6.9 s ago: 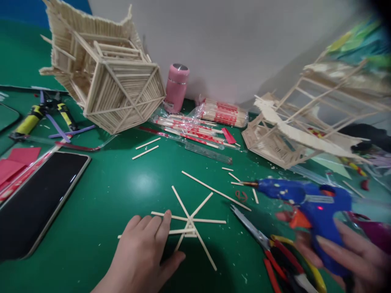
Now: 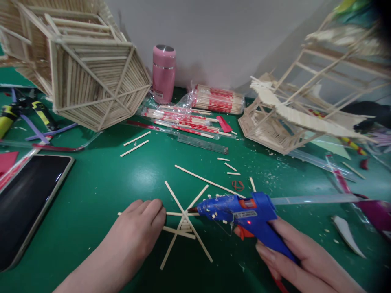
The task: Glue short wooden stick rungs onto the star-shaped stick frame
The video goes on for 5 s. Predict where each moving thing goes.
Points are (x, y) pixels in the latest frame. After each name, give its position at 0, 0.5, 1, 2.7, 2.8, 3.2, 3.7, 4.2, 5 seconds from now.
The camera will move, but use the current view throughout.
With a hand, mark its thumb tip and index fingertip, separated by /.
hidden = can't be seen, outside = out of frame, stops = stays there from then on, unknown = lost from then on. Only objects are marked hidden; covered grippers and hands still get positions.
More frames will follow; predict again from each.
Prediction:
blue hot glue gun: (252, 216) (252, 216) hidden hidden hidden (300, 200) stops
long wooden stick: (158, 226) (158, 227) (148, 220) (156, 251) (156, 249) (154, 246) (155, 242) (154, 243) (155, 239)
left hand: (154, 217)/(162, 219) (153, 217)/(164, 219) (158, 221)/(159, 205) (175, 248)/(176, 240) (175, 248)/(177, 240) (170, 246)/(174, 234) (167, 243)/(173, 230) (162, 246)/(173, 228) (167, 241)/(175, 229)

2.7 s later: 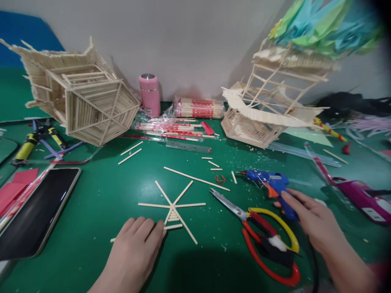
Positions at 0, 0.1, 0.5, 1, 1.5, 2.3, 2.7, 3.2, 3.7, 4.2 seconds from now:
left hand: (162, 230)/(164, 226) (162, 230)/(165, 225) (159, 231)/(163, 222) (157, 229)/(163, 219) (153, 232)/(163, 219) (158, 228)/(165, 219) stops

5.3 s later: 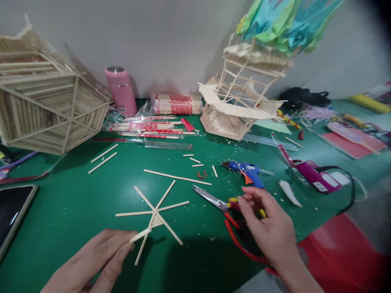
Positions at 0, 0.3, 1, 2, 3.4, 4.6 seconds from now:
red and yellow scissors: (230, 212) (233, 212) (238, 206) (181, 233) (188, 243) (189, 252)
long wooden stick: (124, 238) (122, 237) (118, 239) (134, 238) (149, 245) (149, 255)
right hand: (242, 199)/(242, 191) (249, 211)/(244, 203) (242, 221)/(230, 197) (188, 265)/(183, 218) (189, 280)/(183, 238) (194, 292)/(185, 244)

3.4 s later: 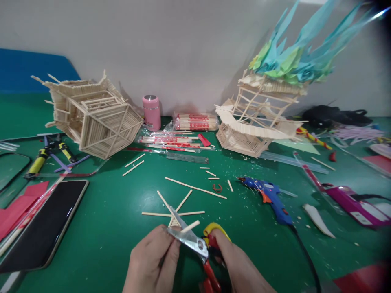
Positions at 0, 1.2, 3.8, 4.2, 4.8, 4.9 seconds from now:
red and yellow scissors: (203, 250) (205, 255) hidden (238, 227) (241, 220) (241, 220)
long wooden stick: (174, 236) (174, 244) (178, 254) (166, 263) (149, 275) (146, 275)
left hand: (176, 240)/(192, 237) (179, 243)/(192, 248) (185, 253)/(187, 265) unknown
right hand: (204, 284)/(198, 245) (209, 292)/(200, 249) unknown

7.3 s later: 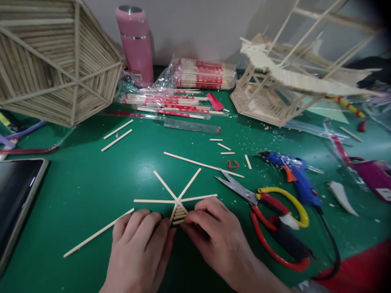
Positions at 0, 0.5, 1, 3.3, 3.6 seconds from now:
blue hot glue gun: (296, 172) (296, 172) (296, 172) (358, 161) (333, 186)
short wooden stick rung: (178, 222) (181, 221) (181, 220) (181, 236) (179, 237)
left hand: (166, 227)/(170, 222) (167, 225)/(170, 224) (167, 225)/(172, 225) (174, 239)/(181, 236) (169, 241)/(177, 238)
right hand: (187, 220)/(185, 226) (191, 220)/(192, 223) (193, 219)/(190, 223) (354, 169)/(339, 181) (329, 222)/(308, 215)

